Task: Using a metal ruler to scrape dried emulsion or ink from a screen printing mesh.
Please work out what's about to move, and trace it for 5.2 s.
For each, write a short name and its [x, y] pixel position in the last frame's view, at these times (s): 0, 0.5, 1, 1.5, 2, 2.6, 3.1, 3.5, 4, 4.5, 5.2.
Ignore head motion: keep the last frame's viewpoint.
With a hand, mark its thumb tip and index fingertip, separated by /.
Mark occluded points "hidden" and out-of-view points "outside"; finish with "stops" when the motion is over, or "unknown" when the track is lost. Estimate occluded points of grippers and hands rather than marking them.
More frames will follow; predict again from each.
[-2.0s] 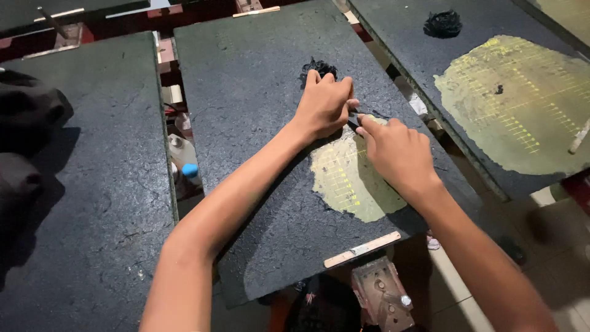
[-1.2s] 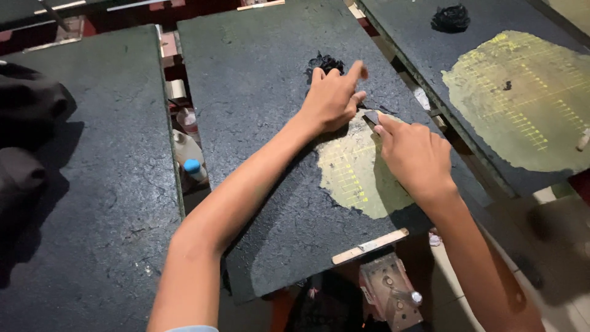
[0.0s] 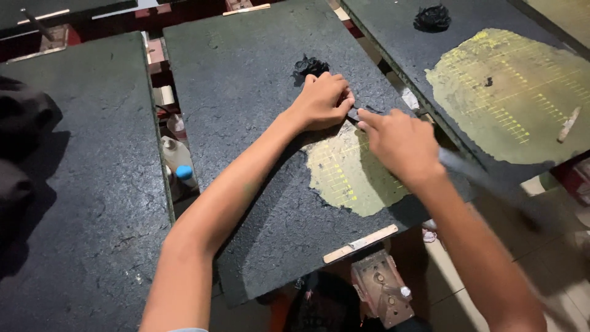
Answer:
long metal ruler: [448, 161] [443, 176] [459, 181] [465, 184] [461, 183] [463, 185] [460, 184] [462, 184] [461, 185] [465, 186] [463, 170]
left hand: [350, 103]/[342, 103] [351, 103]/[344, 102] [358, 106]/[376, 81] [351, 102]/[348, 100] [342, 106]/[343, 100] [356, 106]/[353, 106] [355, 104]/[353, 97] [360, 108]/[363, 105] [363, 110]/[358, 105] [366, 91]/[359, 90] [372, 108]/[372, 108]
right hand: [365, 127]/[358, 119] [375, 126]/[364, 122] [409, 112]/[411, 95] [402, 114]/[407, 105] [393, 119]/[393, 112] [394, 120]/[395, 113] [391, 121]/[392, 115] [398, 120]/[396, 112] [398, 120]/[396, 112] [400, 119]/[397, 111] [405, 116]/[402, 107]

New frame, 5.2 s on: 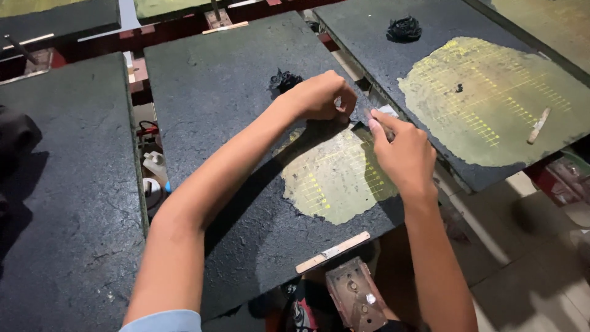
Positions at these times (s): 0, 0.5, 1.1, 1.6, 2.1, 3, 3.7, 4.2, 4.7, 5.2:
long metal ruler: [431, 175] [434, 186] [436, 186] [437, 184] [440, 182] [440, 181] [427, 180] [413, 134] [411, 144] [403, 141]
left hand: [346, 118]/[346, 118] [340, 117]/[349, 108] [351, 125]/[352, 117] [348, 118]/[349, 107] [349, 100]/[353, 90] [317, 81]/[304, 71] [289, 85]/[290, 72] [318, 106]/[308, 96] [321, 117]/[314, 112] [309, 109]/[311, 109]
right hand: [374, 125]/[372, 116] [377, 122]/[378, 110] [377, 121]/[378, 111] [377, 123]/[378, 111] [377, 123]/[378, 112] [379, 122]/[379, 112] [364, 118]/[369, 101] [347, 120]/[350, 118] [348, 121]/[353, 122] [357, 121]/[358, 113]

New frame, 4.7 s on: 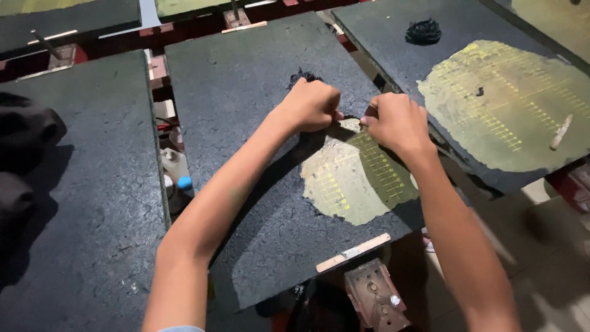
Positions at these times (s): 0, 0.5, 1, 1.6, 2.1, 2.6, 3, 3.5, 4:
long metal ruler: [431, 148] [422, 145] [430, 145] [421, 139] [425, 136] [436, 135] [430, 136] [428, 134] [418, 131]
left hand: [340, 119]/[332, 113] [328, 110]/[329, 111] [343, 126]/[326, 113] [337, 115]/[330, 112] [328, 112]/[330, 100] [343, 117]/[339, 112] [344, 124]/[347, 118] [339, 116]/[338, 115] [336, 123]/[322, 113]
right hand: [366, 123]/[371, 125] [376, 123]/[376, 115] [356, 124]/[368, 117] [354, 119]/[368, 118] [369, 111]/[373, 108] [359, 103]/[366, 108] [349, 124]/[357, 115] [351, 119]/[359, 115] [369, 116]/[363, 111]

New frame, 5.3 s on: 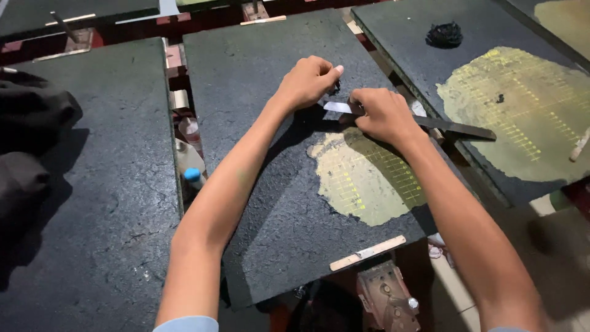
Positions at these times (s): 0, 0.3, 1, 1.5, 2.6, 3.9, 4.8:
long metal ruler: [413, 121] [410, 123] [425, 117] [405, 110] [407, 108] [399, 110] [408, 107]
left hand: [341, 67]/[319, 85] [341, 61]/[321, 82] [335, 47]/[324, 80] [327, 42]/[317, 73] [339, 53]/[312, 71] [338, 63]/[315, 85] [343, 55]/[320, 85]
right hand: [356, 117]/[361, 113] [368, 117]/[363, 108] [349, 114]/[350, 94] [367, 113]/[354, 110] [352, 112]/[339, 116] [364, 118]/[351, 110] [340, 128]/[338, 119]

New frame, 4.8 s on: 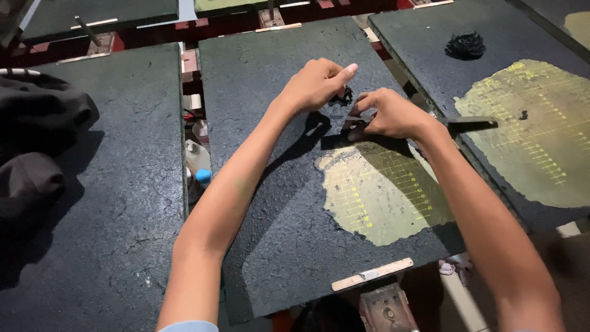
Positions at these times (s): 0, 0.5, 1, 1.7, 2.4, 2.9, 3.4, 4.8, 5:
long metal ruler: [422, 122] [409, 123] [411, 130] [419, 128] [410, 135] [423, 137] [406, 136] [404, 125] [406, 126]
left hand: [356, 66]/[331, 95] [352, 58]/[327, 87] [354, 55]/[327, 85] [352, 52]/[333, 87] [352, 51]/[331, 86] [351, 48]/[327, 83] [348, 44]/[331, 84] [346, 45]/[326, 82] [351, 46]/[323, 78]
right hand: [349, 140]/[348, 131] [375, 130]/[366, 130] [367, 132]/[357, 122] [344, 138]/[348, 121] [364, 129]/[358, 123] [342, 136]/[345, 120] [351, 131]/[356, 124] [354, 132]/[340, 130] [372, 132]/[355, 130]

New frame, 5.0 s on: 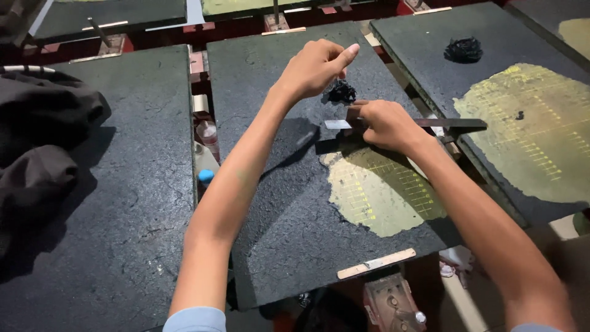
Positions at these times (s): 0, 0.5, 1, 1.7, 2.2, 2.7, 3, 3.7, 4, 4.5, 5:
long metal ruler: [407, 124] [405, 127] [420, 135] [495, 135] [501, 145] [492, 182] [471, 183] [476, 208] [485, 218] [478, 212] [486, 215]
left hand: [357, 46]/[330, 76] [351, 36]/[338, 73] [350, 33]/[336, 75] [361, 134]/[353, 121] [373, 125]/[369, 124] [370, 119]/[367, 118] [377, 117]/[373, 117] [373, 119]/[369, 112] [377, 114]/[367, 112] [389, 134]/[387, 117] [388, 132]/[386, 126]
right hand: [376, 129]/[359, 128] [363, 129]/[357, 122] [360, 124]/[349, 117] [406, 82]/[438, 67] [436, 61]/[448, 69] [387, 152]/[397, 136] [374, 150]/[376, 138] [390, 148]/[390, 144] [400, 160]/[405, 157] [404, 127]/[405, 119] [427, 131]/[433, 124]

